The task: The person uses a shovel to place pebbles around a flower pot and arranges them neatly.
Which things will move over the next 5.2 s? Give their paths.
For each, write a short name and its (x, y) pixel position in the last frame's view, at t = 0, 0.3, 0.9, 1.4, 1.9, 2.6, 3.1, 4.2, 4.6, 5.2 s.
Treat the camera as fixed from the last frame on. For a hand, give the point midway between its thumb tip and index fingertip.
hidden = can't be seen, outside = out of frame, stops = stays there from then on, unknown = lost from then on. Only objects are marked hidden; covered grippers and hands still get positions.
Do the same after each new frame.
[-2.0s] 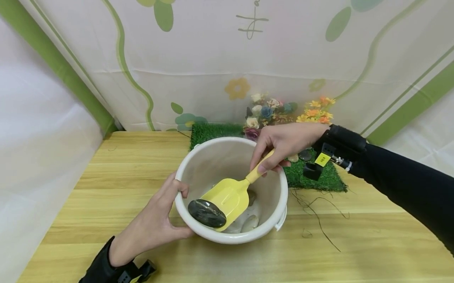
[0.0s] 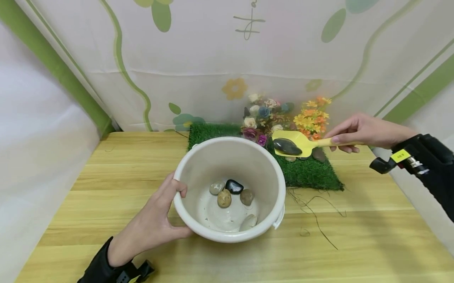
yellow plastic shovel: (304, 145) (306, 148) (307, 155) (307, 156) (301, 156) (298, 156) (303, 154) (322, 138) (309, 131) (258, 150)
dark gray oval pebble: (287, 146) (292, 150) (293, 154) (293, 155) (288, 155) (282, 156) stops
right hand: (333, 141) (337, 149) (335, 158) (333, 158) (326, 159) (320, 158) (325, 155) (356, 141) (343, 133) (289, 141)

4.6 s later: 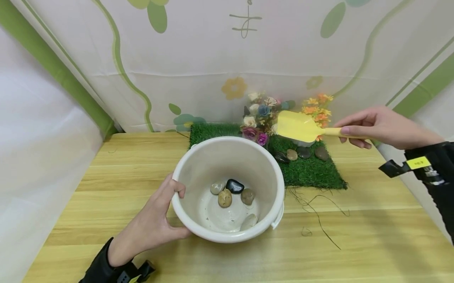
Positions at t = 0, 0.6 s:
yellow plastic shovel: (309, 129) (256, 149)
right hand: (344, 131) (286, 140)

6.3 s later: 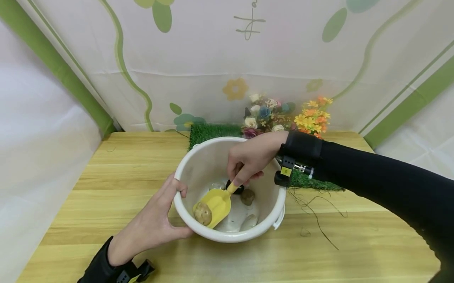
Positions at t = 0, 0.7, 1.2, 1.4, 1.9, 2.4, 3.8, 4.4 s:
yellow plastic shovel: (221, 201) (228, 196) (236, 184) (242, 177) (272, 156) (312, 145) (334, 168) (334, 169)
round tan pebble: (202, 214) (204, 209) (212, 195) (217, 185) (248, 157) (289, 140) (317, 161) (316, 163)
right hand: (240, 187) (248, 179) (259, 170) (268, 164) (305, 149) (345, 145) (364, 172) (363, 173)

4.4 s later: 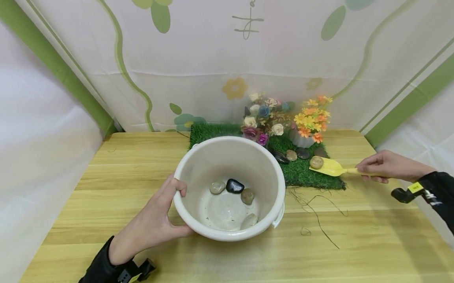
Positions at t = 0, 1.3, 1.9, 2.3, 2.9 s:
yellow plastic shovel: (334, 167) (343, 168) (337, 160) (322, 148) (275, 146)
right hand: (363, 172) (373, 170) (373, 162) (360, 148) (312, 138)

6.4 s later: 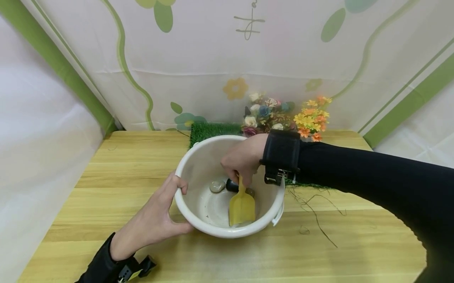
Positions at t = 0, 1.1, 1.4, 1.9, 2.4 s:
yellow plastic shovel: (242, 204) (234, 207) (234, 206) (234, 204) (232, 202)
flat whitish pebble: (241, 225) (232, 227) (230, 226) (228, 225) (225, 223)
right hand: (246, 178) (240, 190) (241, 187) (243, 183) (245, 178)

